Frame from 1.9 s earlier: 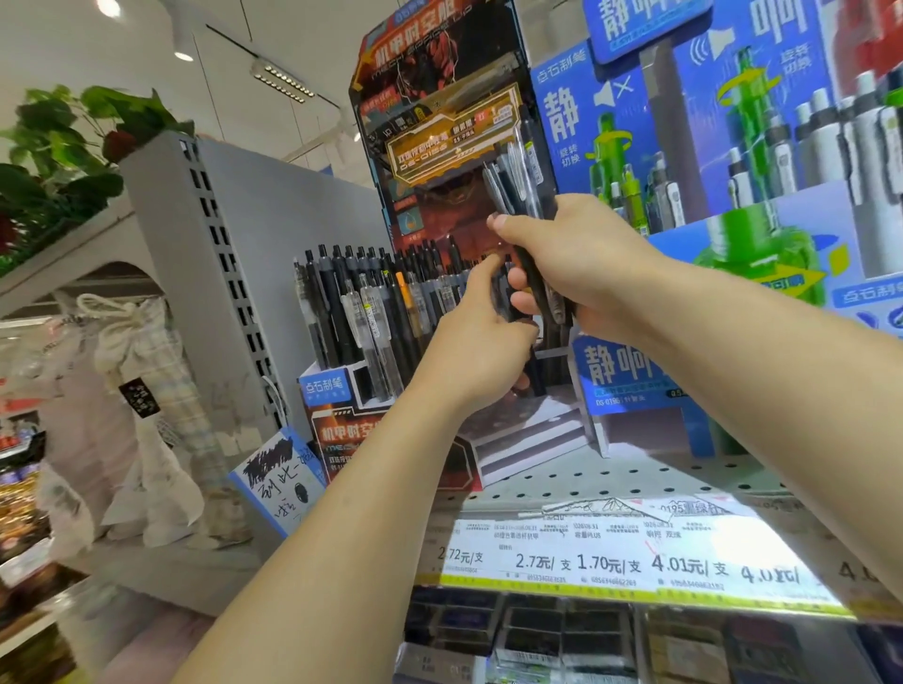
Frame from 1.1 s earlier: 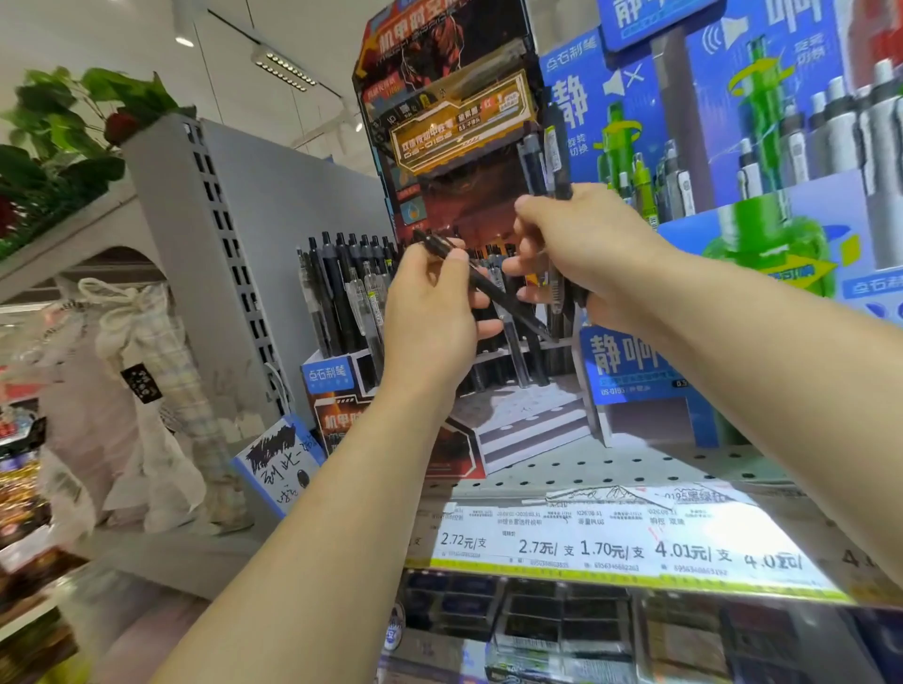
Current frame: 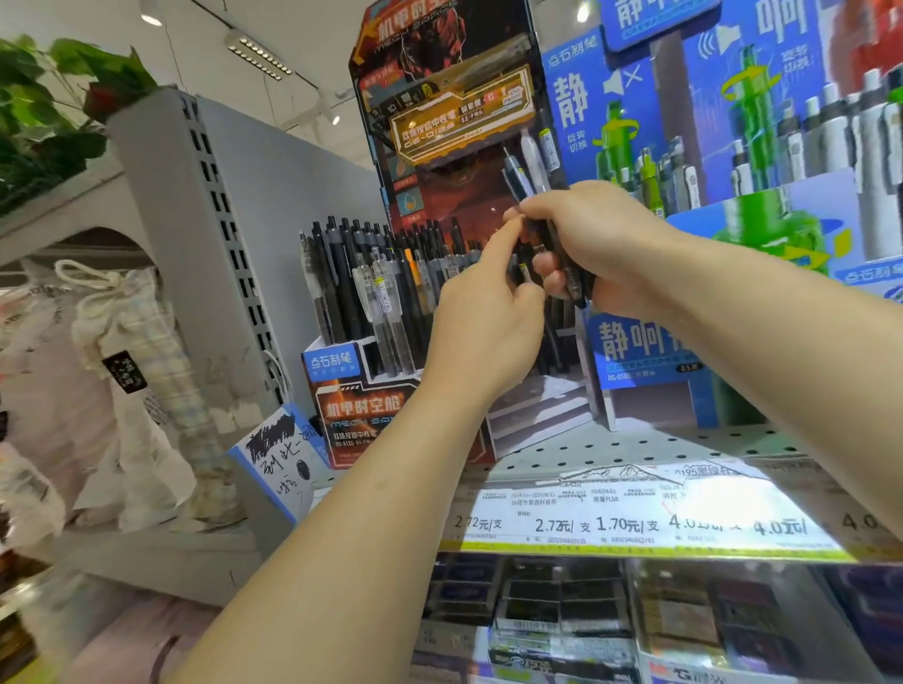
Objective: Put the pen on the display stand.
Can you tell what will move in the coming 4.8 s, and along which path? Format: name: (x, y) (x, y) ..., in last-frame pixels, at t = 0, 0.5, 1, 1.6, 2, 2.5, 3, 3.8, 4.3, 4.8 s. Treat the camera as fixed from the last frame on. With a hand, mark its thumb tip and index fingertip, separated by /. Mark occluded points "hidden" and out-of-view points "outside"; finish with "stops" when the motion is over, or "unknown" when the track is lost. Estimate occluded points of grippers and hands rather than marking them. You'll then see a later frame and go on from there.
black gel pen: (538, 226) (539, 230) (507, 262) (477, 293) (483, 308) (493, 313) hidden hidden hidden hidden
clear gel pen: (550, 209) (554, 207) (521, 239) (556, 196) (555, 203) (549, 209) (531, 221) (469, 305) (493, 305) (473, 308)
black pen with label: (562, 195) (570, 192) (530, 208) (569, 187) (571, 198) (569, 202) (560, 205) (564, 198) (563, 196) (553, 194)
left hand: (522, 277)/(517, 204) (534, 308)/(542, 240) (453, 224)/(436, 211) (475, 245)/(458, 202) (482, 244)/(471, 222) (490, 252)/(489, 224) (511, 301)/(465, 212) (472, 273)/(462, 209) (488, 301)/(482, 226) (462, 252)/(452, 202)
right hand: (522, 211)/(506, 224) (520, 199)/(513, 221) (485, 240)/(484, 254) (527, 205)/(511, 215) (525, 201)/(525, 177) (526, 202)/(519, 178) (522, 219)/(506, 210) (521, 197)/(493, 204) (523, 171)/(504, 191) (522, 168)/(498, 191)

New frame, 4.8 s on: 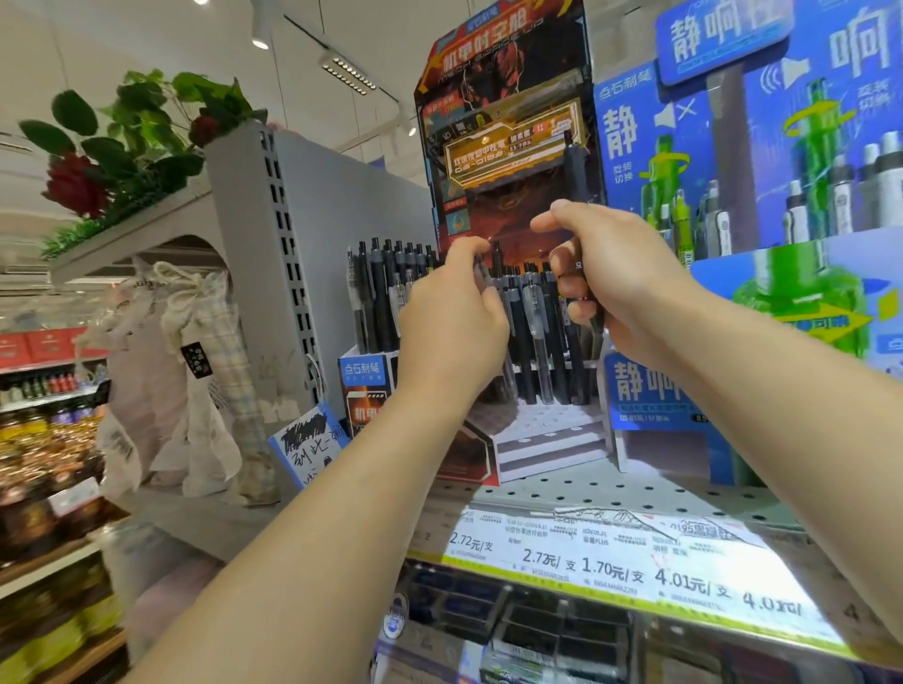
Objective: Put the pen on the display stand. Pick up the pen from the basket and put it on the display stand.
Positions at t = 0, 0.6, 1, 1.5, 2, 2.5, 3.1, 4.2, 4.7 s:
black pen with label: (583, 230) (562, 258) (542, 296) (504, 325) (518, 334) (515, 347) hidden hidden hidden
left hand: (491, 279)/(486, 231) (495, 331)/(504, 270) (416, 314)/(422, 260) (403, 382)/(399, 339) (399, 386)/(400, 347) (407, 398)/(388, 338) unknown
right hand: (554, 203)/(529, 223) (531, 227)/(512, 238) (519, 277)/(518, 251) (494, 329)/(479, 237) (516, 357)/(505, 255) (487, 393)/(526, 304) unknown

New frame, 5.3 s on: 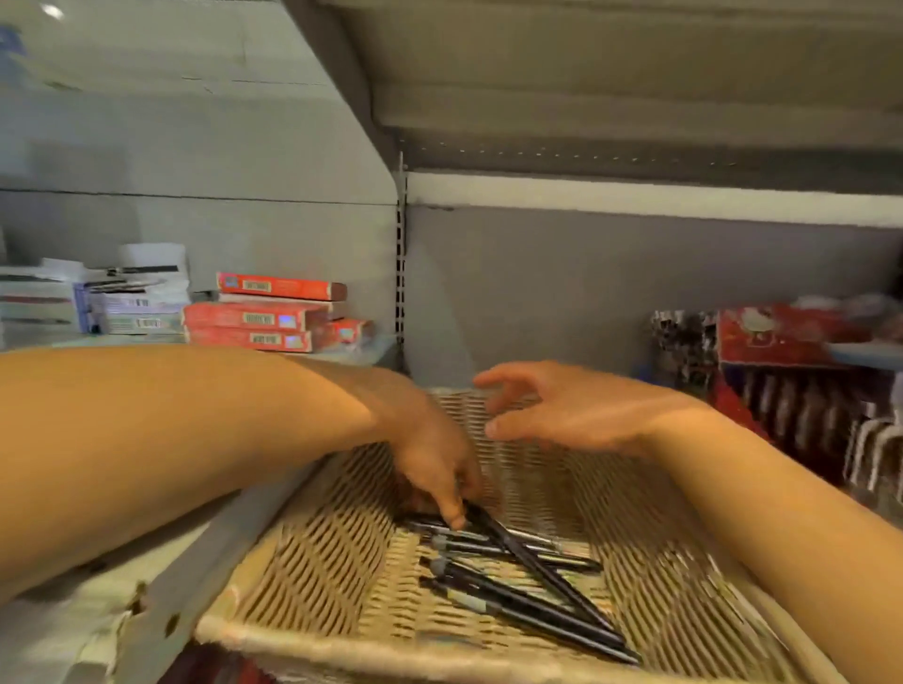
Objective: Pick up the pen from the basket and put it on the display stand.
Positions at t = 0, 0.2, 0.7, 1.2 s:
clear gel pen: hidden (474, 482) (532, 442) (540, 448)
left hand: (466, 520)/(453, 507) (468, 479)/(457, 479) (526, 409)/(530, 382) (476, 510)/(474, 503)
right hand: (476, 430)/(461, 377) (499, 483)/(469, 420) (519, 438)/(516, 438) (517, 447)/(512, 448)

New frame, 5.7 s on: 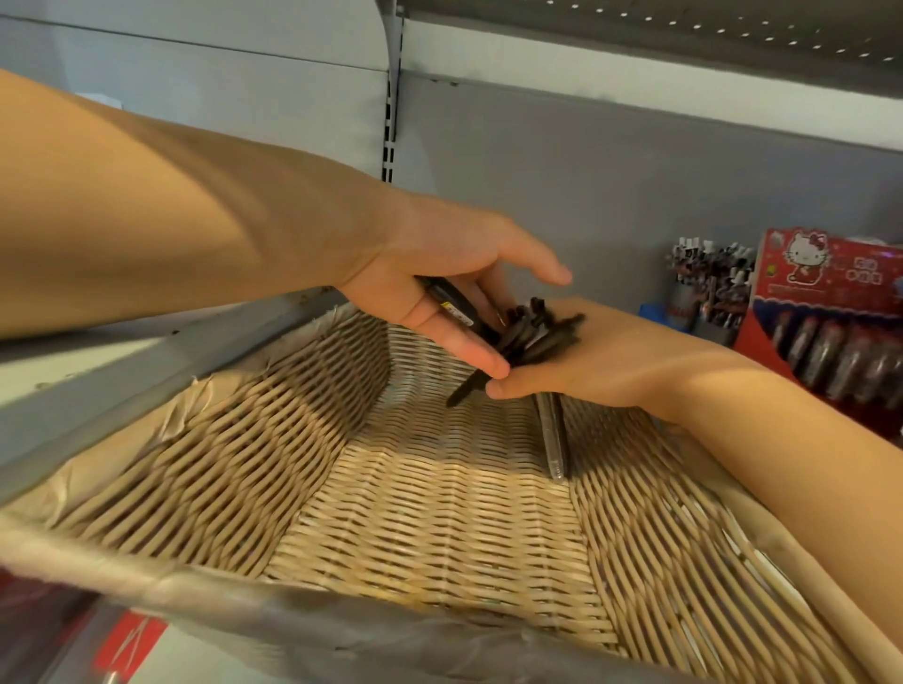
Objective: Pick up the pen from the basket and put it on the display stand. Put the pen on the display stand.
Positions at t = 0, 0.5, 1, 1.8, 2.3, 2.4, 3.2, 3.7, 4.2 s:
clear gel pen: (547, 402) (552, 388) (556, 385) (566, 400) (556, 400) (554, 404) (192, 39) outside hidden
black gel pen: hidden hidden hidden (509, 349) (516, 383) (510, 389) hidden hidden hidden
bunch of black pens: (529, 346) (558, 345) (555, 370) (550, 344) (543, 378) (539, 385) outside outside hidden
right hand: (479, 390)/(476, 362) (501, 347)/(483, 314) (500, 337)/(486, 310) (511, 315)/(508, 300) (493, 360)/(488, 324) (488, 367)/(481, 336) outside outside unknown

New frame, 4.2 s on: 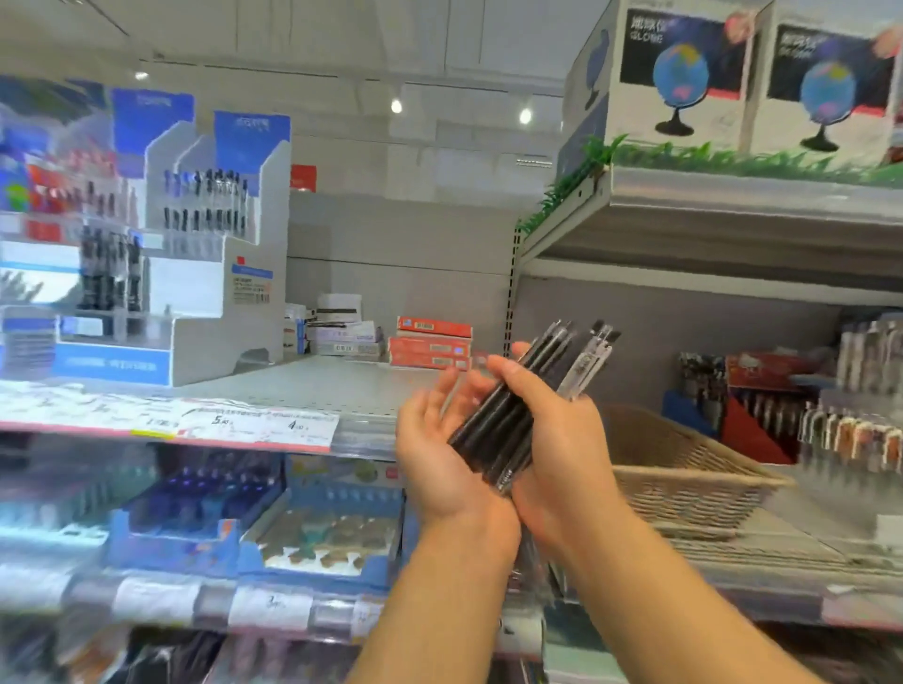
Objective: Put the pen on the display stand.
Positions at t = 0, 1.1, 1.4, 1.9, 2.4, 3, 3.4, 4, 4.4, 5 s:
clear gel pen: (562, 399) outside outside outside outside outside outside outside outside outside
bunch of black pens: (522, 399) outside outside outside outside outside outside outside outside outside
left hand: (432, 380)/(472, 371) outside outside outside outside outside outside outside outside outside

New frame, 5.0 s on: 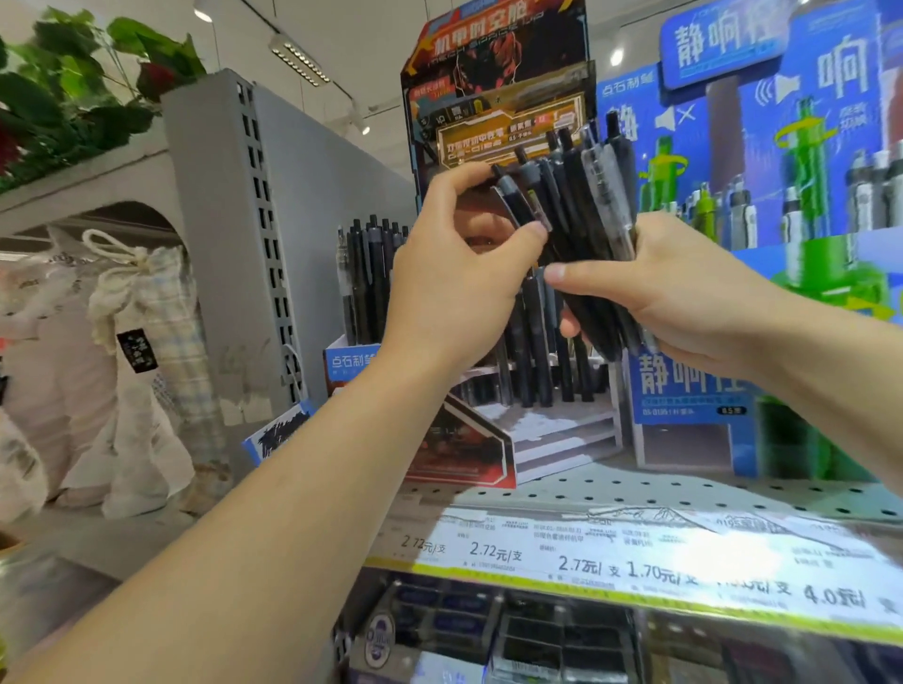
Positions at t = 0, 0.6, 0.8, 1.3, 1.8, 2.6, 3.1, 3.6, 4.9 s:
clear gel pen: (621, 243) (650, 218) (651, 217) (646, 222) (641, 219) (630, 225) (629, 225) (632, 235) (636, 226)
black pen with grey clip: (553, 265) (494, 244) (550, 315) (561, 329) hidden hidden hidden hidden hidden
black pen with label: hidden (604, 219) (605, 222) (597, 224) (476, 266) (506, 321) (521, 333) hidden hidden
black pen with grey clip: hidden hidden hidden hidden (610, 235) (582, 261) (581, 262) (530, 266) (470, 236)
bunch of black pens: (590, 247) (632, 211) (633, 212) (631, 213) (627, 220) (627, 230) stops
left hand: (537, 214)/(500, 161) (488, 225)/(437, 150) (552, 281)/(543, 215) (564, 294)/(567, 243) (458, 221)/(450, 177) (508, 269)/(495, 238) (528, 283)/(524, 246) (482, 205)/(477, 167) (421, 234)/(432, 229)
right hand: (541, 269)/(529, 261) (579, 224)/(561, 211) (582, 226)/(566, 204) (577, 229)/(564, 229) (566, 242)/(556, 244) (563, 244)/(559, 230) (563, 246)/(563, 230) (560, 255)/(550, 259) (568, 244)/(546, 243)

